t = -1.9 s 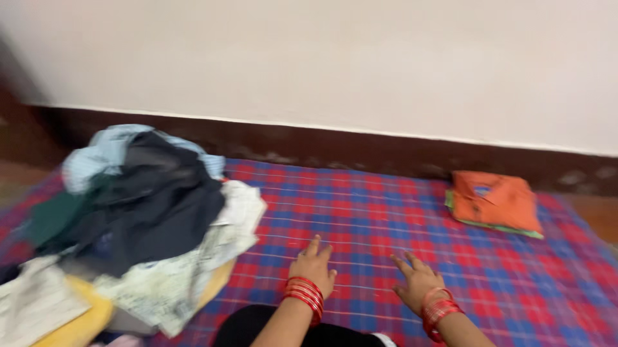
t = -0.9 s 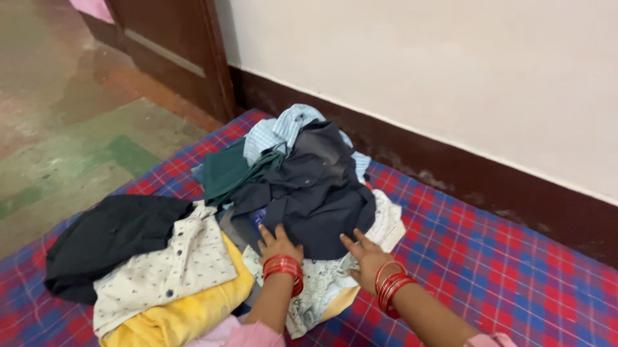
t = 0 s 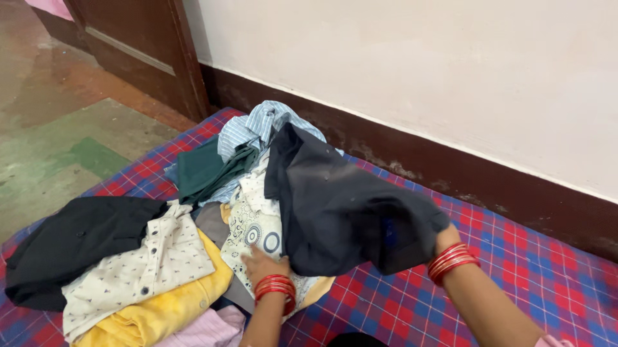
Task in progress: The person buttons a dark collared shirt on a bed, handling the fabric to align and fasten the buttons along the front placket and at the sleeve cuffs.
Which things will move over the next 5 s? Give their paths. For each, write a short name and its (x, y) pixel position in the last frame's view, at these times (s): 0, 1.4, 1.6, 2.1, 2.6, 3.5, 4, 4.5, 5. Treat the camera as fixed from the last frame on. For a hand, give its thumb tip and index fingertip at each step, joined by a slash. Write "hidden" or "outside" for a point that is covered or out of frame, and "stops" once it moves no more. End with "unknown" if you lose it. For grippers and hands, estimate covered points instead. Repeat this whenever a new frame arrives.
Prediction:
dark grey collared shirt: (343, 207) (380, 201) (433, 207) (563, 290) outside (500, 345) (552, 324) (615, 265) outside
left hand: (285, 258)/(249, 244) (373, 228)/(342, 233) (350, 206)/(341, 216) (614, 257)/outside (589, 333)/(534, 278) (549, 305)/(560, 304) (572, 261)/(580, 227) outside outside
right hand: (426, 204)/(412, 202) (506, 214)/(475, 201) outside outside outside outside outside outside unknown

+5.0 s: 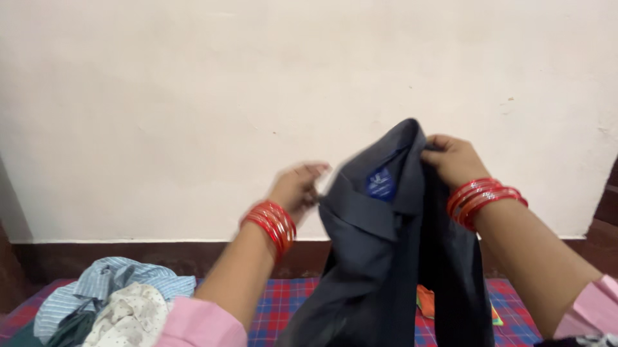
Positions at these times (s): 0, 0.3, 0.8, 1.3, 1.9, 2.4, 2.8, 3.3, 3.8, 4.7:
dark grey collared shirt: (386, 265) (391, 277) (397, 263) (373, 257) (366, 245) (352, 242) (349, 241) (348, 252) (341, 255) (355, 277)
left hand: (321, 169)/(330, 167) (359, 190)/(352, 153) (326, 195)/(327, 198) (288, 167)/(277, 174) (290, 157)/(277, 140) (225, 137)/(235, 131) (237, 115)/(229, 142) (230, 136)/(234, 145) (226, 143)/(224, 153) (219, 173)/(207, 184)
right hand: (420, 152)/(413, 146) (420, 133)/(412, 131) (468, 118)/(458, 112) (454, 147)/(451, 143) (469, 135)/(473, 135) (463, 145)/(470, 142) (467, 149)/(470, 151) (454, 152)/(441, 159) (427, 166)/(420, 168) (439, 185)/(431, 189)

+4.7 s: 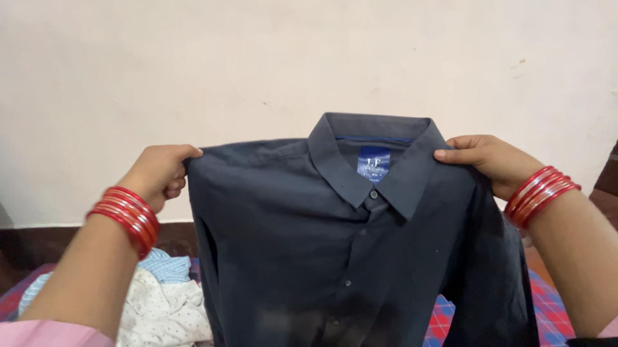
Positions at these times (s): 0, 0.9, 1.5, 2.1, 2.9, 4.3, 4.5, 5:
dark grey collared shirt: (348, 255) (320, 307) (312, 318) (304, 314) (315, 309) (317, 315) stops
left hand: (193, 148)/(179, 160) (298, 258)/(280, 234) outside (307, 323)/(305, 322) (304, 345)/(301, 325) (330, 346)/outside (329, 346)/outside outside
right hand: (439, 151)/(430, 156) (357, 252)/(374, 218) (352, 336)/(359, 321) (361, 282)/(363, 280) (389, 311)/(382, 302) (337, 346)/(334, 340) outside/(332, 341) (337, 346)/(338, 343)

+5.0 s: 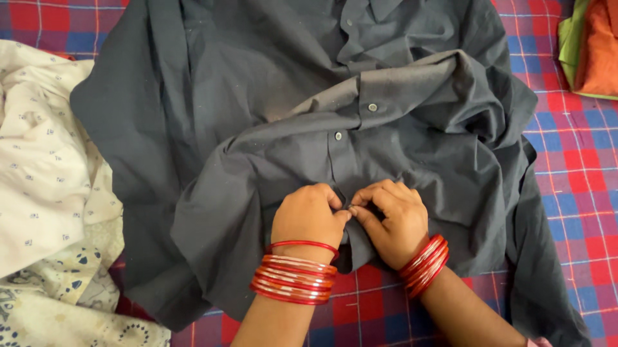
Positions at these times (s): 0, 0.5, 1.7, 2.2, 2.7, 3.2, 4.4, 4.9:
left hand: (347, 213)/(335, 209) (348, 197)/(333, 204) (334, 189)/(333, 190) (342, 193)/(332, 183) (342, 196)/(333, 186) (342, 187)/(334, 192) (338, 186)/(332, 189) (337, 189)/(328, 190)
right hand: (354, 208)/(359, 203) (351, 200)/(357, 194) (358, 220)/(361, 209) (362, 206)/(363, 197) (347, 190)/(348, 177) (353, 188)/(358, 181) (350, 191)/(347, 180) (346, 191)/(353, 185)

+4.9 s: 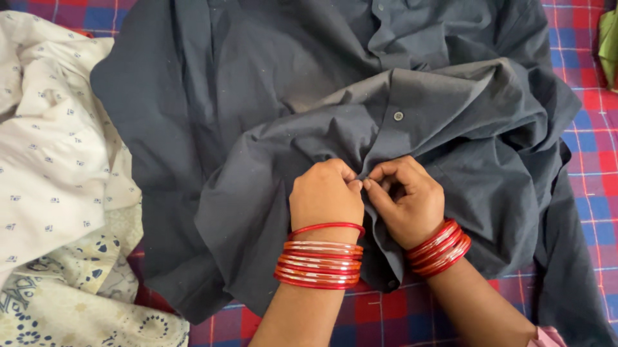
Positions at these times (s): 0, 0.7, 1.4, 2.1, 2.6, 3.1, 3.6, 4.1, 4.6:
dark grey collared shirt: (338, 130) (337, 129) (339, 129) (338, 131) (337, 133) (340, 122) (337, 98) (345, 107) (342, 115)
left hand: (359, 179)/(350, 180) (359, 179)/(350, 177) (357, 168)/(350, 177) (361, 172)/(353, 177) (360, 174)/(360, 177) (346, 163)/(346, 139) (375, 168)/(365, 114) (388, 187)/(369, 196) (381, 180)/(376, 174)
right hand: (368, 181)/(375, 176) (367, 182)/(373, 178) (368, 182)/(373, 170) (368, 179)/(375, 175) (375, 182)/(376, 174) (391, 182)/(396, 174) (465, 201)/(462, 188) (425, 172)/(408, 172) (394, 178)/(401, 171)

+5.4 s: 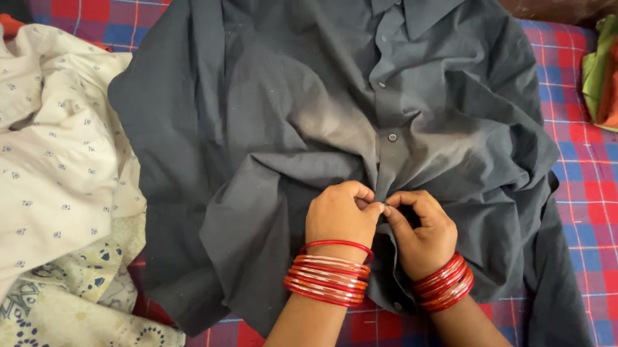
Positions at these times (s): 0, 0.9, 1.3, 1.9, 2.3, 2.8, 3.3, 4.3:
dark grey collared shirt: (343, 149) (342, 150) (344, 145) (350, 102) (347, 126) (348, 140) (342, 151) (342, 152)
left hand: (379, 204)/(370, 200) (381, 201)/(374, 203) (382, 204)/(370, 203) (394, 194)/(391, 182) (359, 193)/(350, 197) (363, 191)/(353, 189) (361, 192)/(353, 193) (368, 199)/(361, 196)
right hand: (385, 206)/(393, 201) (380, 212)/(389, 200) (394, 200)/(397, 195) (455, 196)/(455, 196) (394, 194)/(387, 197) (375, 195)/(377, 183) (370, 201)/(375, 189) (377, 201)/(379, 192)

